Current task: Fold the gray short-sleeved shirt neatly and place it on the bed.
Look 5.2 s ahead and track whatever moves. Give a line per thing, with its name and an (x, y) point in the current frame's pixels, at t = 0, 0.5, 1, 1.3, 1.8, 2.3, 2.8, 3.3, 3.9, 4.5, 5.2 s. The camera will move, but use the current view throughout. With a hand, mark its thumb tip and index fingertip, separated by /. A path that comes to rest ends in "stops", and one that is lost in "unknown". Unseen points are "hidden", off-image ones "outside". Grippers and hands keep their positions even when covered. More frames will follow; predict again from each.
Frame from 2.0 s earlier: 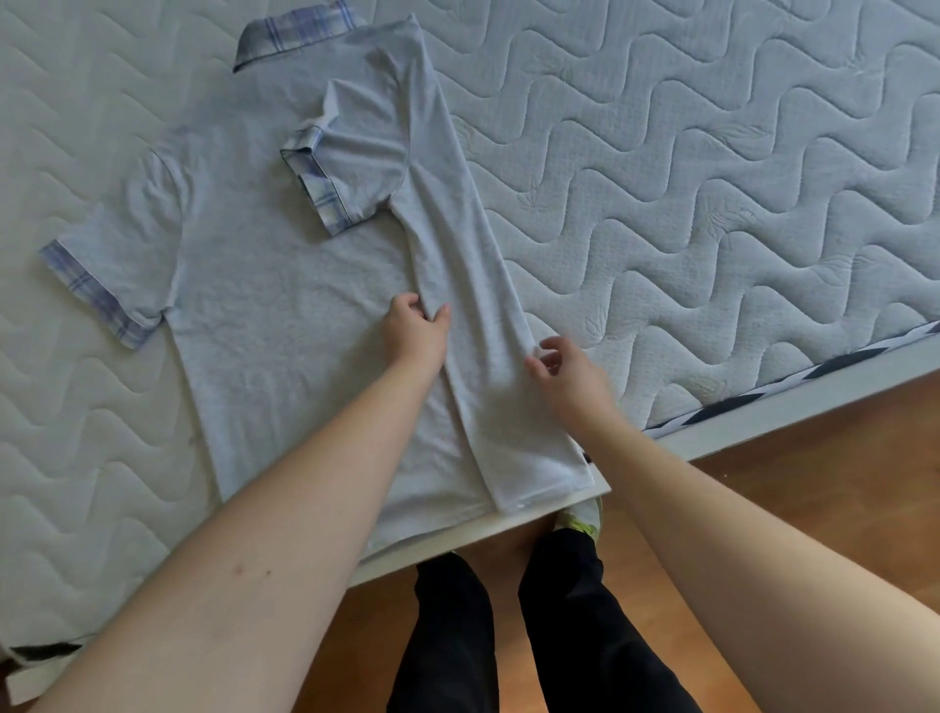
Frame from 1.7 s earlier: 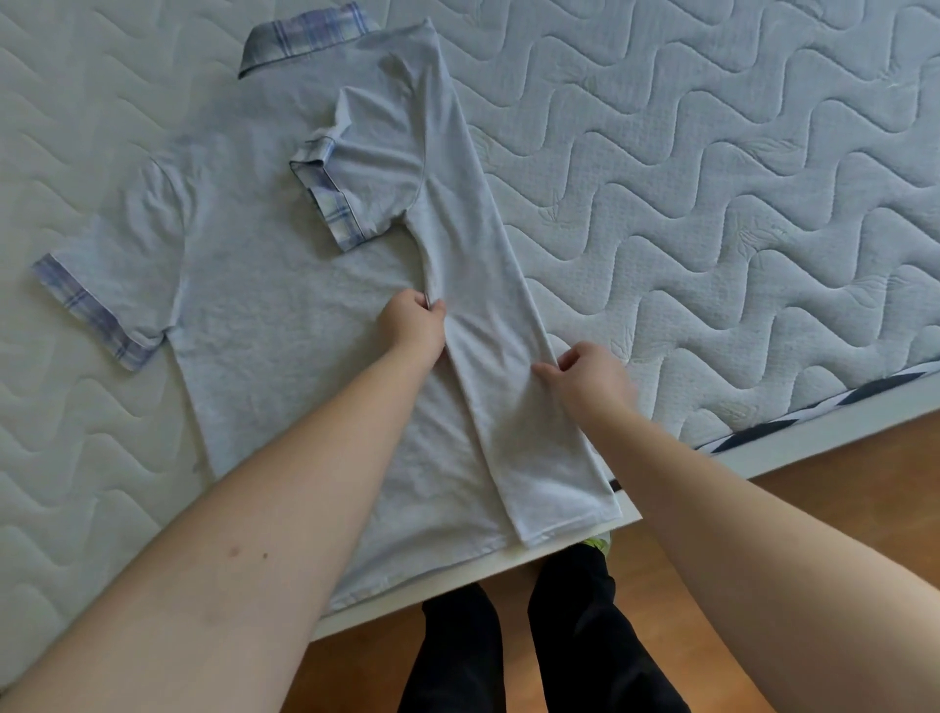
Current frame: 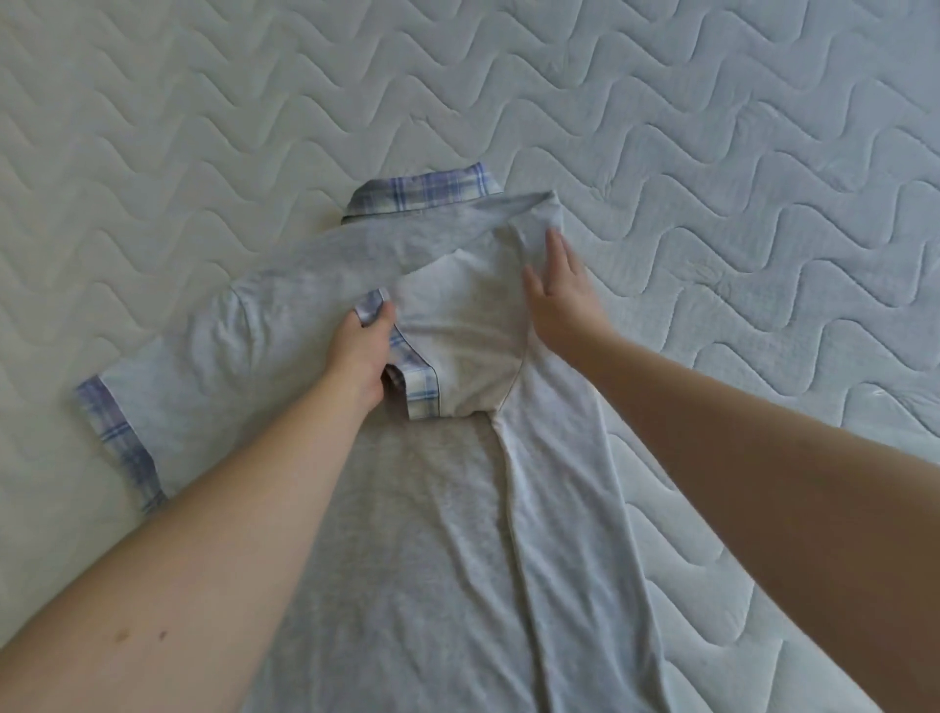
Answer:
gray short-sleeved shirt with plaid trim: (404, 459) (403, 462) (392, 455) (399, 461) (379, 473) (381, 475) (400, 471) (399, 481) (397, 513) (379, 525) (376, 490)
left hand: (394, 302)/(396, 304) (406, 309)/(401, 303) (504, 354)/(521, 333) (539, 405)/(561, 367) (462, 417)/(477, 373) (463, 469)/(458, 418) (477, 537)/(479, 475) (491, 689)/(491, 616) outside (179, 688)/(170, 639) (143, 481)/(152, 485)
right hand: (527, 265)/(551, 226) (512, 251)/(534, 214) (531, 237)/(527, 213) (522, 245)/(528, 211) (539, 304)/(556, 237) (524, 415)/(531, 363) (523, 528)/(517, 472) outside/(564, 658) outside (337, 644)/(340, 579) (198, 476)/(224, 424)

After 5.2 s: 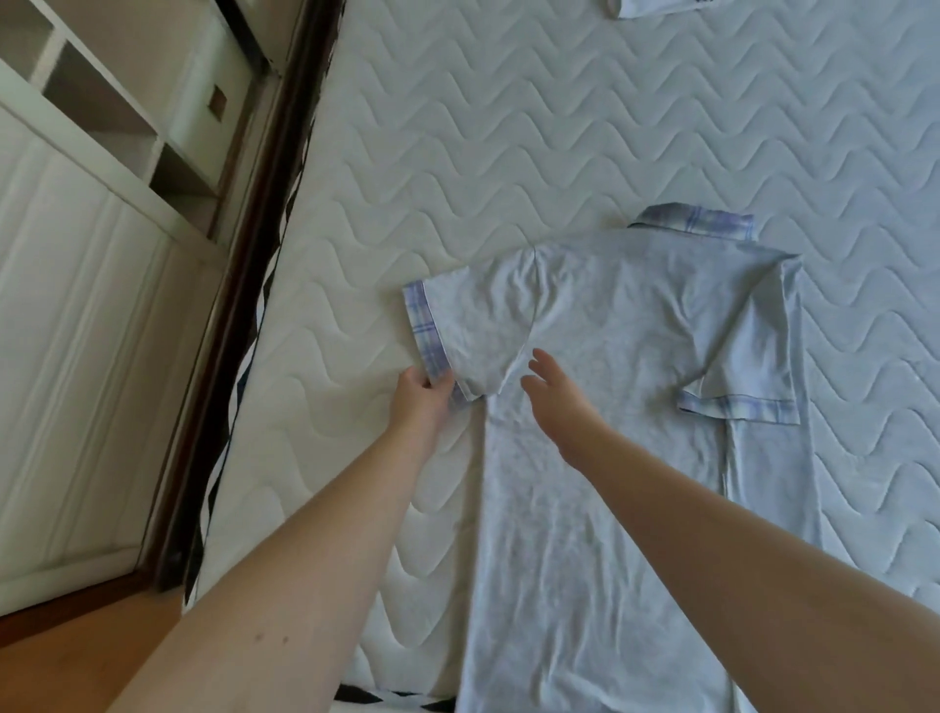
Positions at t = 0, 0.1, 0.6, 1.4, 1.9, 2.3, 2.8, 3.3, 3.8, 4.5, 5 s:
gray short-sleeved shirt with plaid trim: (632, 434) (634, 427) (639, 423) (661, 429) (663, 430) (658, 439) (666, 444) (683, 437) (685, 437) (688, 440) (696, 450)
left hand: (451, 370)/(439, 378) (458, 356)/(449, 358) (573, 316)/(588, 273) (547, 265)/(581, 264) (586, 238)/(569, 232) (614, 238)/(591, 226) (603, 270)/(570, 259) (583, 418)/(576, 407) (578, 475)/(569, 470) (562, 539)/(559, 545) (561, 559)/(560, 558)
right hand: (527, 377)/(533, 347) (527, 368)/(531, 340) (559, 257)/(548, 279) (698, 292)/(678, 318) (711, 317)/(694, 331) (720, 324)/(715, 334) (731, 351)/(759, 333) (585, 475)/(598, 494) (580, 552)/(580, 554) (626, 601)/(606, 614) (611, 655)/(592, 645)

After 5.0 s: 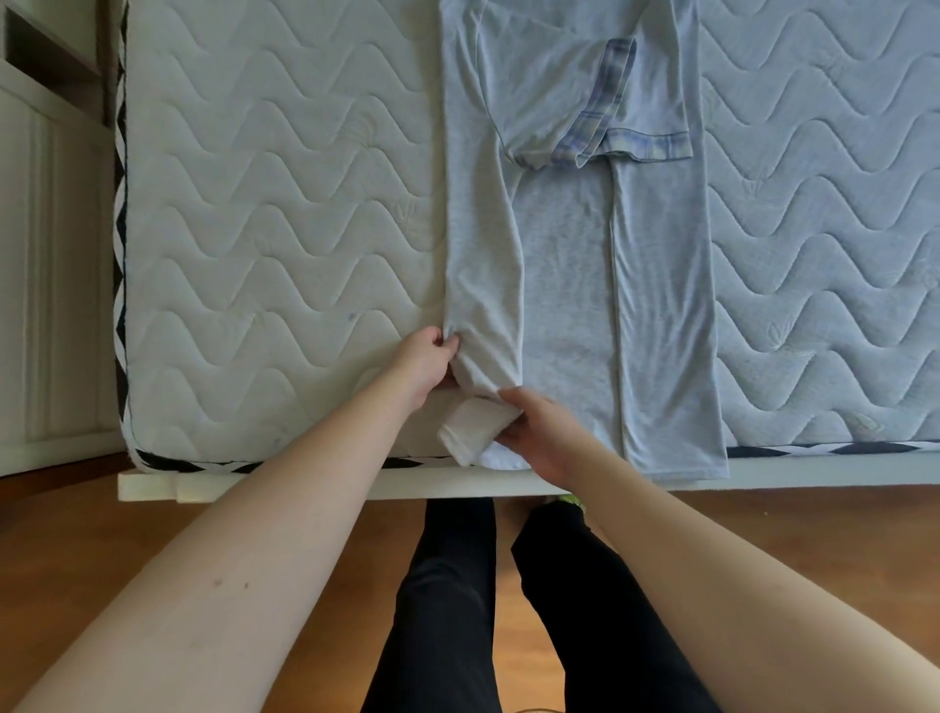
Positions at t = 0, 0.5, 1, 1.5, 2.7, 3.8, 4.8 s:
gray short-sleeved shirt with plaid trim: (570, 194) (574, 196) (579, 203) (568, 207) (577, 202) (576, 223) (586, 198)
left hand: (456, 333)/(460, 337) (479, 380)/(480, 382) (482, 382)/(498, 407) (451, 426)/(480, 439) (485, 425)/(481, 427) (475, 443)/(476, 440) (506, 252)/(500, 231)
right hand: (496, 394)/(483, 394) (513, 406)/(506, 406) (520, 433)/(504, 416) (517, 422)/(507, 415) (684, 419)/(701, 436) (648, 440)/(649, 442) (547, 159)/(540, 193)

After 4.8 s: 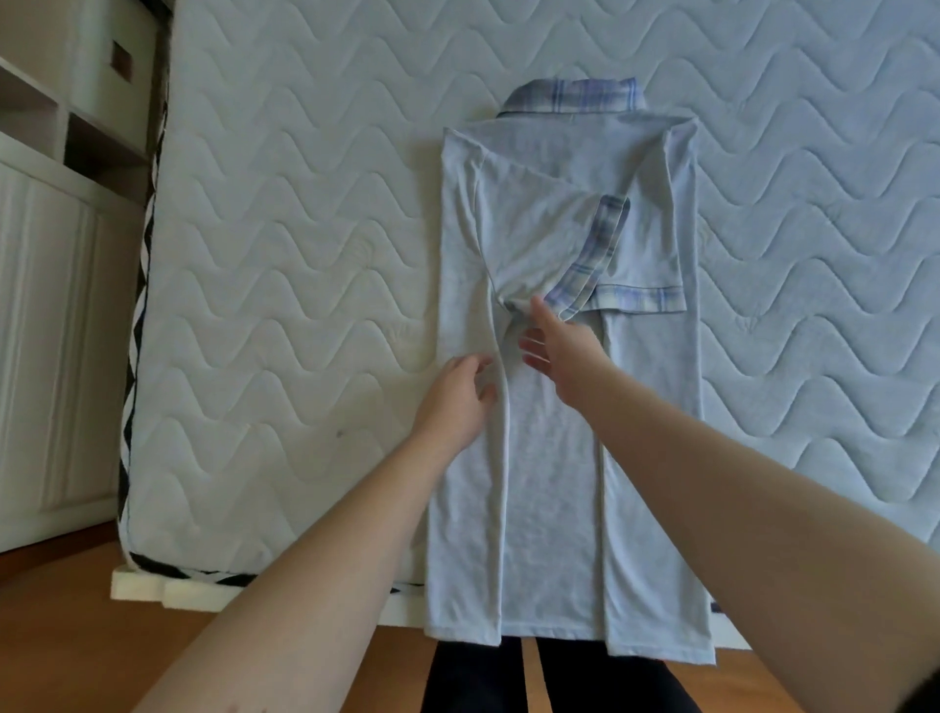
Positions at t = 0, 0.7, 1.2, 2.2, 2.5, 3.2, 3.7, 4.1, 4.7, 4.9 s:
left hand: (489, 386)/(486, 359) (486, 368)/(487, 320) (451, 423)/(432, 414) (456, 554)/(442, 567) (461, 576)/(442, 552) (447, 605)/(439, 578) (446, 407)/(438, 404) (458, 357)/(437, 359) (488, 223)/(485, 168) (486, 228)/(484, 161)
right hand: (531, 300)/(527, 324) (562, 276)/(577, 277) (488, 454)/(503, 460) (502, 582)/(510, 590) (519, 603)/(520, 606) (506, 498)/(520, 528) (511, 407)/(515, 419) (525, 359)/(522, 358) (593, 225)/(625, 213) (581, 220)/(622, 203)

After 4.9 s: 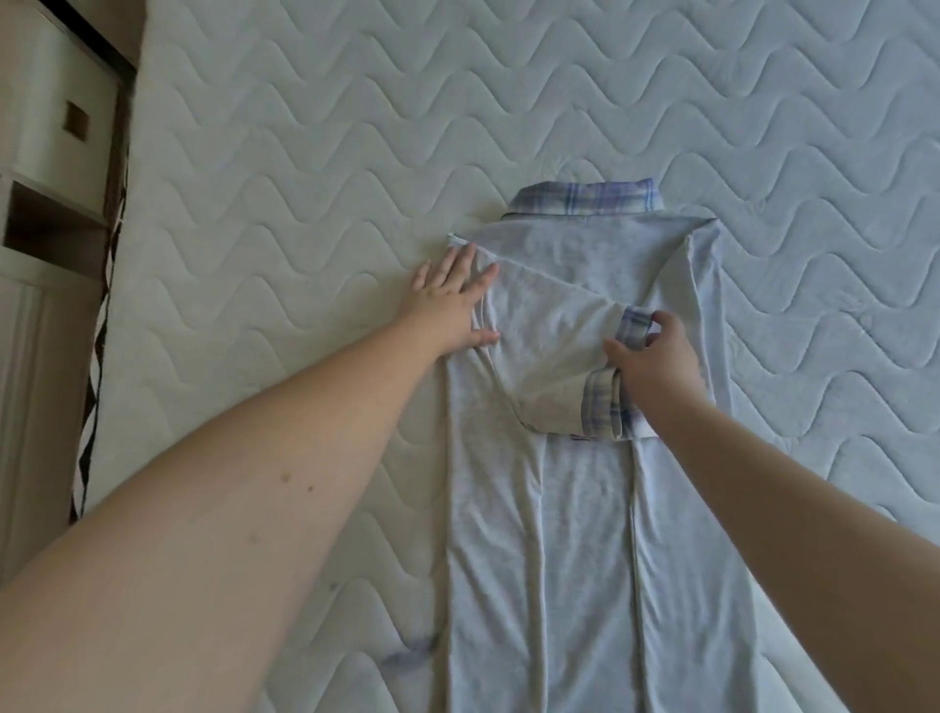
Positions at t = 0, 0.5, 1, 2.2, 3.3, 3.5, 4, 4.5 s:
gray short-sleeved shirt with plaid trim: (590, 463) (581, 479) (594, 463) (583, 480) (589, 487) (615, 491) (608, 484) (598, 498)
left hand: (495, 333)/(491, 260) (506, 293)/(506, 245) (481, 323)/(476, 288) (489, 397)/(454, 372) (653, 420)/(637, 363) (634, 430)/(639, 379) (617, 429)/(633, 383) (622, 432)/(639, 380)
right hand: (607, 337)/(648, 313) (536, 365)/(543, 379) (491, 445)/(477, 427) (615, 464)/(601, 427) (671, 353)/(681, 313) (661, 323)/(669, 281) (676, 289)/(695, 250) (698, 396)/(716, 346)

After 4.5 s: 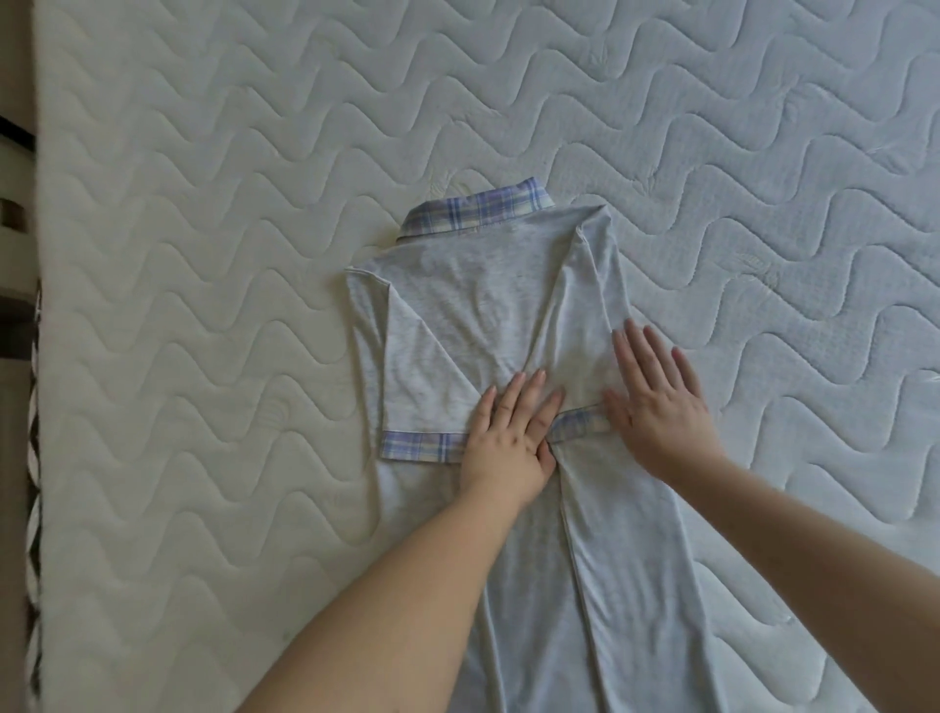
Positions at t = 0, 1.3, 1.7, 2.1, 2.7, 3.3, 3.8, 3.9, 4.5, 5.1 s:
gray short-sleeved shirt with plaid trim: (529, 507) (524, 531) (527, 558) (557, 667) (541, 582) (538, 602) outside outside outside outside
left hand: (548, 435)/(554, 381) outside outside outside outside outside outside outside outside outside
right hand: (610, 388)/(622, 334) outside outside outside outside outside outside outside unknown

